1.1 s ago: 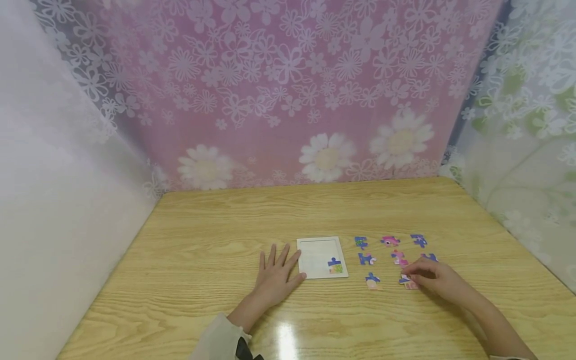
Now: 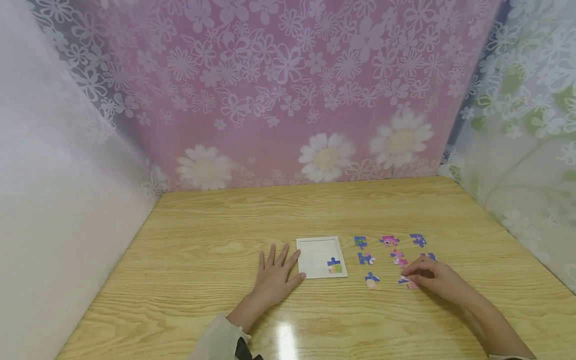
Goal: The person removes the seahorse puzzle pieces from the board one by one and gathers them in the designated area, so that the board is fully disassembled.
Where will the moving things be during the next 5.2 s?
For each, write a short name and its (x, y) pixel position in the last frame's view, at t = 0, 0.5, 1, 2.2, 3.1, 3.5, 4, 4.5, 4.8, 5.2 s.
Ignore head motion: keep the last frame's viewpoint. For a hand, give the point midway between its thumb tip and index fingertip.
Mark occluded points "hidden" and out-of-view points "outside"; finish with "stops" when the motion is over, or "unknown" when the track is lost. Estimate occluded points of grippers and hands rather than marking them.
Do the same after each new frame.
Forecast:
right hand: (412, 275) (412, 275) (414, 272) (368, 250) (340, 254) (339, 259) (337, 263) (338, 260) stops

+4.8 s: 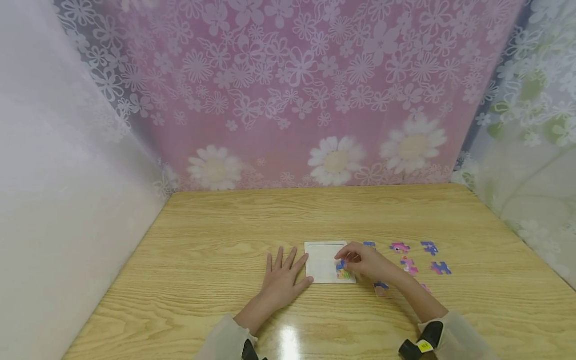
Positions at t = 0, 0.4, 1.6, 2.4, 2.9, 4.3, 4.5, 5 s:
blue, green and peach corner puzzle piece: (343, 269) (344, 270) (367, 264) (398, 264) (411, 267) (446, 280) (450, 284) (453, 288)
right hand: (346, 262) (346, 261) (369, 255) (398, 253) (413, 256) (450, 267) (452, 269) (454, 275)

